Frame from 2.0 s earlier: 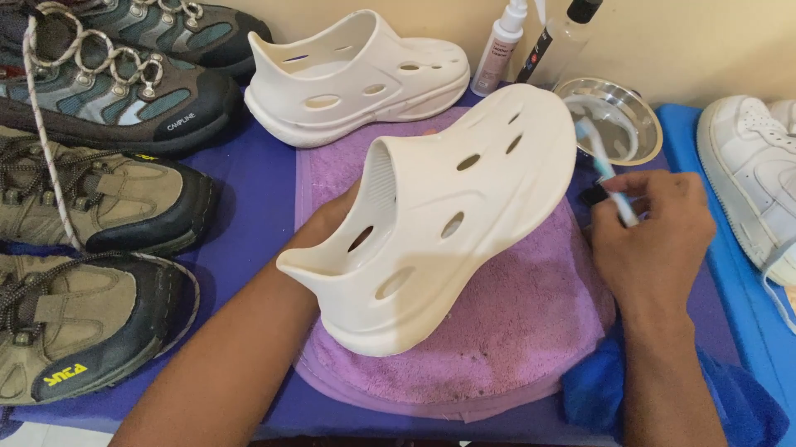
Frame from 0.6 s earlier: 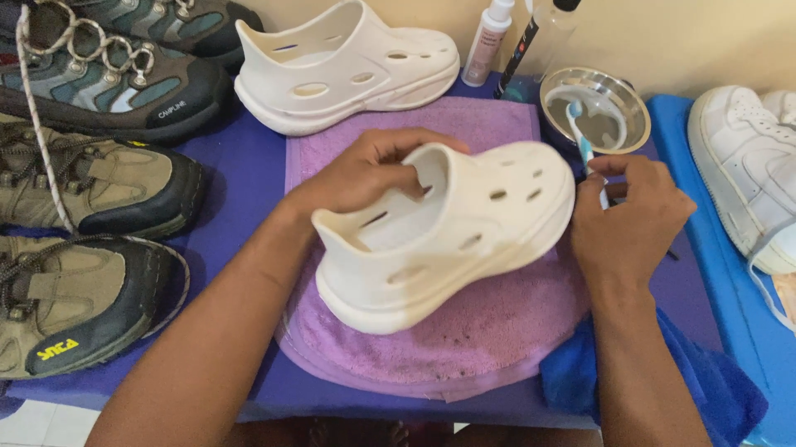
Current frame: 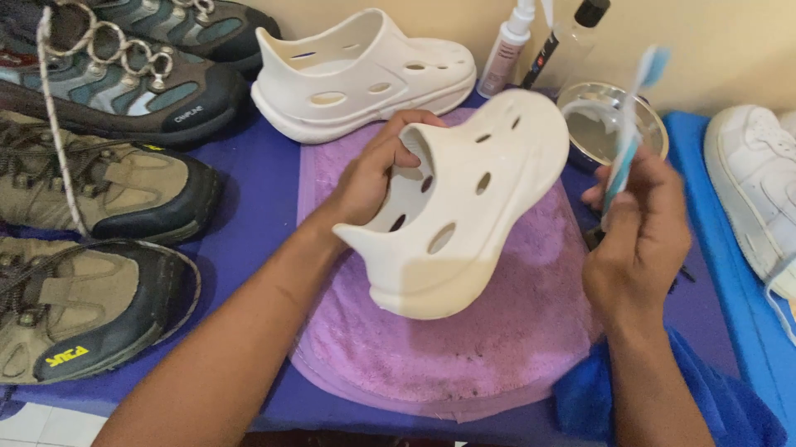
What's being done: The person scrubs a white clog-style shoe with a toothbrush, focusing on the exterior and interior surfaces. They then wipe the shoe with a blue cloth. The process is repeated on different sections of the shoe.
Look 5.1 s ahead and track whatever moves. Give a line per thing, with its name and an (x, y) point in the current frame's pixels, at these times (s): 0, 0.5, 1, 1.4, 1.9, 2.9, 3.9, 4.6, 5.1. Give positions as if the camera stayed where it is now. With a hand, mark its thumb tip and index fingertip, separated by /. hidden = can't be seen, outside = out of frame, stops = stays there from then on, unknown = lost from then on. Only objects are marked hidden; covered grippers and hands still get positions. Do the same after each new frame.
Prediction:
white and teal toothbrush: (624, 155) (500, 187) (477, 223) (485, 226) (504, 233) (519, 252) (495, 253) (509, 240) (493, 252)
left hand: (416, 160)/(437, 126) (431, 145)/(416, 130) (447, 157)/(451, 136) (450, 158)/(445, 141) (445, 158)/(443, 141) (427, 156)/(427, 138) (450, 154)/(451, 141) (459, 157)/(459, 147) (456, 156)/(454, 149)
right hand: (626, 189)/(629, 147) (518, 176)/(502, 182) (410, 243)/(478, 219) (410, 244)/(490, 223) (430, 253)/(501, 235) (474, 275)/(524, 244) (439, 266)/(511, 235) (428, 263)/(520, 238) (438, 251)/(513, 232)

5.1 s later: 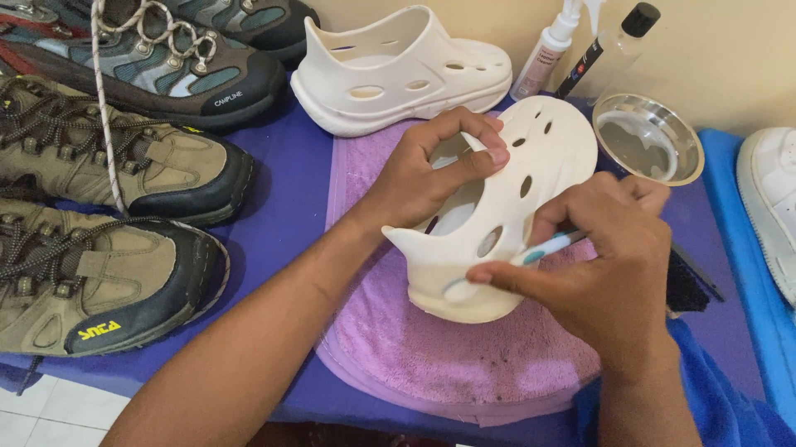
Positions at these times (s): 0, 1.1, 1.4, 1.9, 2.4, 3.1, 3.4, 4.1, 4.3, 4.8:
white clog shoe: (500, 211) (505, 208) (504, 212) (504, 212) (494, 205) (486, 202) (480, 199) (479, 199) (478, 199) (485, 204)
white and teal toothbrush: (532, 256) (539, 225) (540, 239) (551, 246) (589, 240) (598, 233) (601, 232) (582, 254) (542, 269) (562, 244)
left hand: (500, 158)/(497, 150) (498, 154)/(501, 152) (497, 154)/(496, 151) (498, 156)/(494, 155) (489, 153)/(479, 151) (478, 154)/(469, 147) (470, 154)/(463, 144) (469, 152)/(461, 145) (467, 151)/(459, 145) (477, 151)/(466, 148)
right hand: (475, 252)/(554, 237) (485, 213)/(560, 214) (468, 237)/(555, 228) (467, 264)/(559, 245) (520, 264)/(589, 240) (532, 244)/(605, 231) (533, 242)/(604, 233) (517, 287)/(595, 251) (485, 303)/(567, 258) (499, 262)/(577, 242)

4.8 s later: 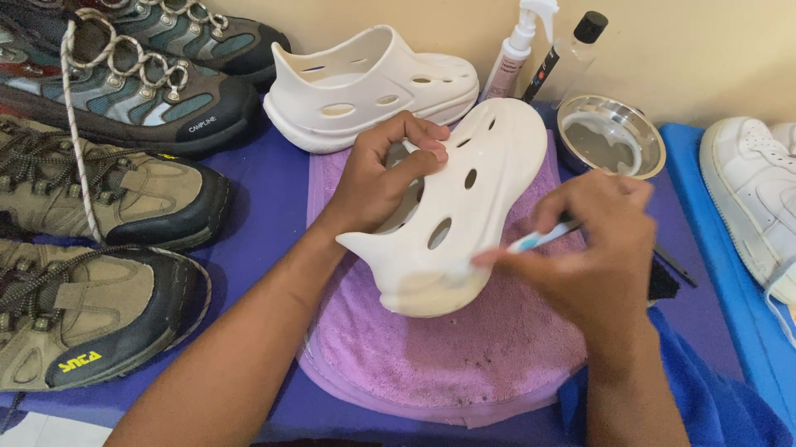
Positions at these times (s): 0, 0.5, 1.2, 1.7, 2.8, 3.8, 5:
white and teal toothbrush: (529, 242) (553, 218) (515, 230) (503, 240) (544, 286) (547, 301) (547, 229)
left hand: (443, 159)/(433, 157) (442, 142)/(447, 150) (451, 145)/(470, 152) (454, 144)/(473, 152) (471, 171)/(465, 154) (462, 172)/(456, 155) (426, 180)/(470, 159)
right hand: (471, 264)/(543, 239) (501, 202)/(563, 216) (468, 221)/(530, 222) (431, 260)/(516, 239) (491, 301)/(583, 290) (498, 311)/(566, 314) (502, 221)/(545, 239)

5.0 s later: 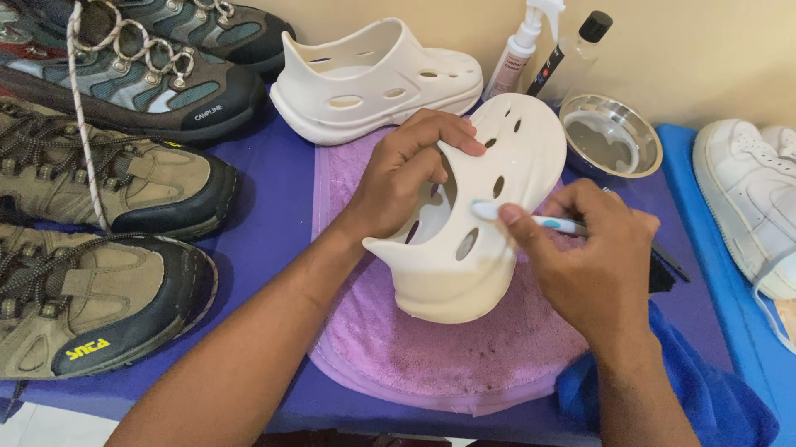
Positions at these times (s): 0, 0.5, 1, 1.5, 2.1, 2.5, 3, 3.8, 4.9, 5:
white clog shoe: (475, 209) (479, 210) (481, 214) (481, 211) (480, 213) (474, 213) (486, 220) (490, 224) (489, 228) (492, 231)
white and teal toothbrush: (551, 223) (549, 217) (554, 188) (541, 194) (499, 233) (480, 239) (523, 258) (564, 280) (597, 248) (583, 253)
left hand: (434, 173)/(478, 153) (445, 181)/(476, 161) (448, 182)/(478, 164) (467, 178)/(480, 164) (469, 173)/(475, 164) (470, 174)/(477, 167) (471, 177)/(478, 167) (477, 181)/(484, 169) (469, 192)/(485, 176) (473, 191)/(488, 177)
right hand: (507, 215)/(549, 233) (501, 214)/(549, 217) (491, 209)/(546, 190) (476, 232)/(528, 203) (428, 276)/(500, 236) (405, 262)/(499, 236) (457, 299)/(516, 260) (506, 293)/(552, 285) (528, 243)/(581, 239) (514, 259)/(559, 249)

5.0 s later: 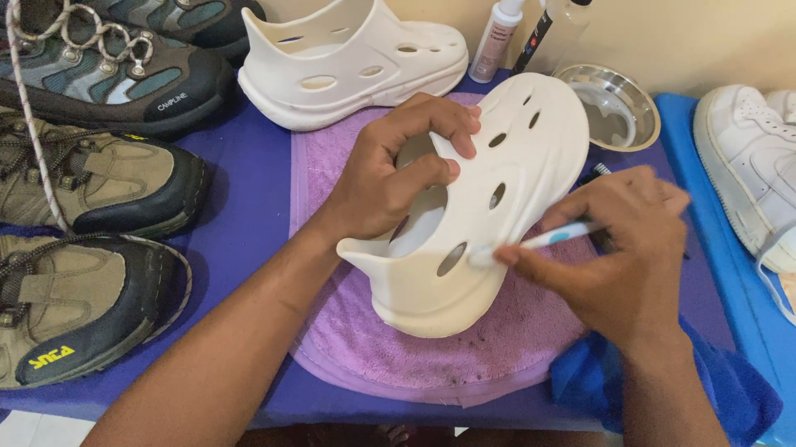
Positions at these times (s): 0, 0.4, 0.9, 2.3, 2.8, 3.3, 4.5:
white and teal toothbrush: (557, 236) (568, 169) (609, 178) (584, 244) stops
blue cloth: (709, 385) (709, 385) (709, 385) (673, 371) (666, 287) (660, 217) (419, 309)
left hand: (451, 171)/(466, 155) (449, 165)/(463, 153) (445, 159)/(459, 149) (439, 146)/(443, 141) (438, 150)/(441, 144) (426, 154)/(452, 141) (424, 163)/(442, 145)
right hand: (500, 243)/(547, 230) (494, 180)/(570, 174) (538, 168)/(602, 183) (586, 366)/(633, 319) unknown

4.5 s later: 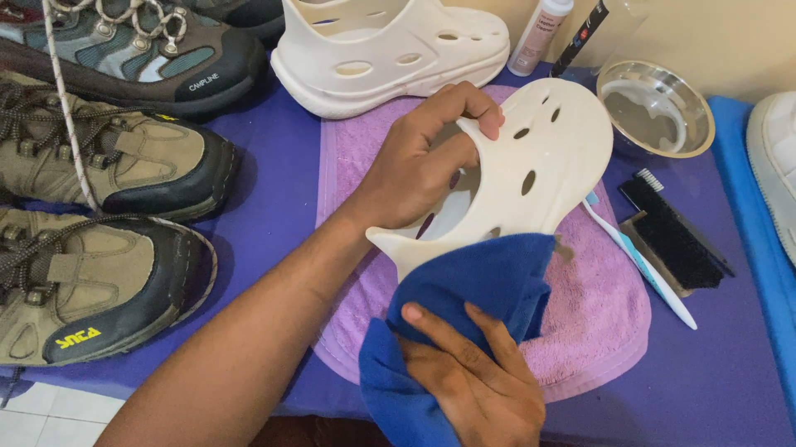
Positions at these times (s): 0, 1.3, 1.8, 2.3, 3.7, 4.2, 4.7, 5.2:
white clog shoe: (505, 201) (493, 201) (491, 202) (490, 200) (495, 203) (521, 194) (507, 181) (496, 126)
blue cloth: (458, 310) (491, 345) (729, 314) (565, 344) (687, 397) stops
left hand: (467, 155)/(489, 137) (457, 150)/(481, 132) (452, 151)/(479, 130) (451, 149)/(478, 131) (466, 144)/(485, 128) (424, 105)/(446, 106) (482, 118)/(521, 173) (456, 98)/(498, 96)
right hand: (412, 353)/(397, 357) (452, 346)/(438, 320) (635, 289)/(628, 281) (540, 297)/(537, 265) (662, 371)/(756, 294) (517, 276)/(568, 213) (544, 257)/(556, 207) (505, 271)/(547, 216)

